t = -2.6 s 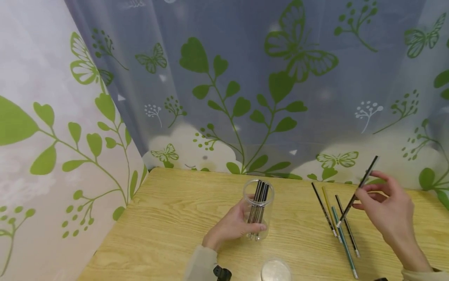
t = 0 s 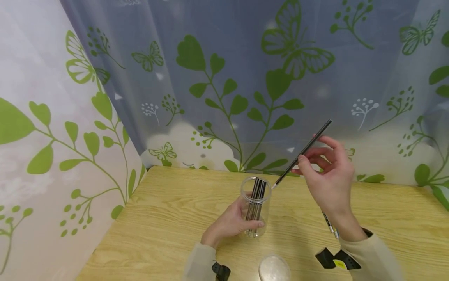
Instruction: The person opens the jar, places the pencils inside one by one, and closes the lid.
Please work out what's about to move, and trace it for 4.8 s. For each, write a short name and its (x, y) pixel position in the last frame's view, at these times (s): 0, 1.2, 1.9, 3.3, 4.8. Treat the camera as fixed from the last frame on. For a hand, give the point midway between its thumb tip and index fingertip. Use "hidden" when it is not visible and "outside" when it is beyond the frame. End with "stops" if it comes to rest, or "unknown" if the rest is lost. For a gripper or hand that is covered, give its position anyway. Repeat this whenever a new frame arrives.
black pencil: (302, 155) (275, 168) (268, 172) (261, 202) (263, 204)
right hand: (302, 149) (276, 157) (271, 156) (264, 174) (261, 178)

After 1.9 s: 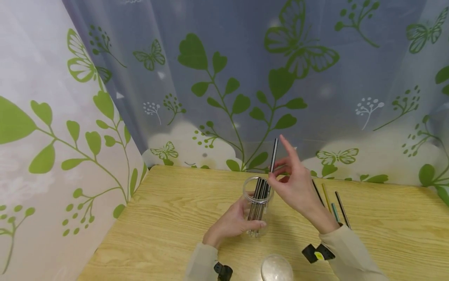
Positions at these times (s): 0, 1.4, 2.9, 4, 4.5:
black pencil: (271, 173) (264, 203) (265, 204) hidden hidden
right hand: (274, 156) (266, 174) (264, 178) (283, 180) (309, 182)

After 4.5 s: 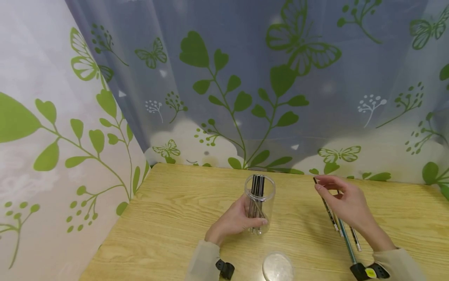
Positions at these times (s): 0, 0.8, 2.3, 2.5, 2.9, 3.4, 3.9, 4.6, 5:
black pencil with white markings: (349, 219) (349, 219) (350, 208) (347, 202) (341, 191) (331, 179) (318, 166) (305, 156) (297, 153)
right hand: (311, 180) (340, 197) (340, 191) (337, 185) (336, 177) (327, 167) (317, 158) (306, 150) (297, 148)

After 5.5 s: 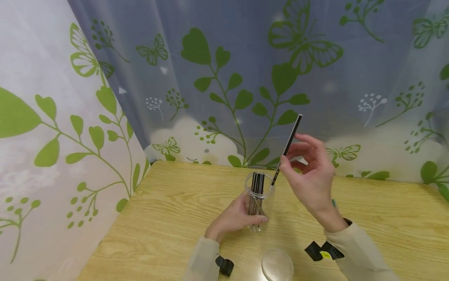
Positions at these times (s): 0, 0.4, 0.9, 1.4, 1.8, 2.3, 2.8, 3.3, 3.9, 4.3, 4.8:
black pencil with white markings: (285, 154) (275, 163) (271, 172) (271, 173) (269, 179) (267, 190) (264, 199) (260, 203) (260, 205) hidden hidden
right hand: (287, 148) (277, 153) (272, 156) (270, 158) (267, 164) (266, 171) (260, 178) (255, 183) (253, 186) (260, 182) (277, 181)

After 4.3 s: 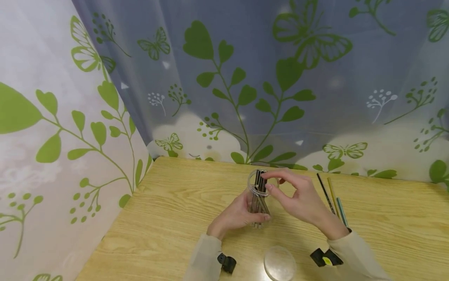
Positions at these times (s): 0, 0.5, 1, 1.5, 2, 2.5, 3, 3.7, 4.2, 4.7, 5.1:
teal pencil: (343, 213) (343, 213) (343, 213) (343, 213) (343, 213) (343, 213) (349, 234) (351, 237) (354, 240) (358, 236) (365, 221)
right hand: (264, 180) (281, 179) (304, 181) (320, 184) (331, 193) (337, 208) (334, 212) (334, 217) (335, 217) (340, 209) (357, 191)

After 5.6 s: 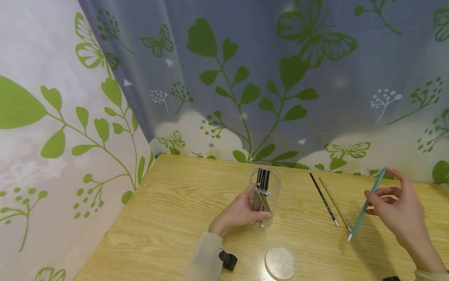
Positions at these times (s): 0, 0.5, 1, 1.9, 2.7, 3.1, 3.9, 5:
teal pencil: (367, 205) (362, 183) (351, 168) (327, 155) (289, 167) (282, 173) (271, 192) (267, 200)
right hand: (367, 177) (374, 165) (369, 151) (345, 140) (298, 145) (285, 152) (265, 170) (262, 177)

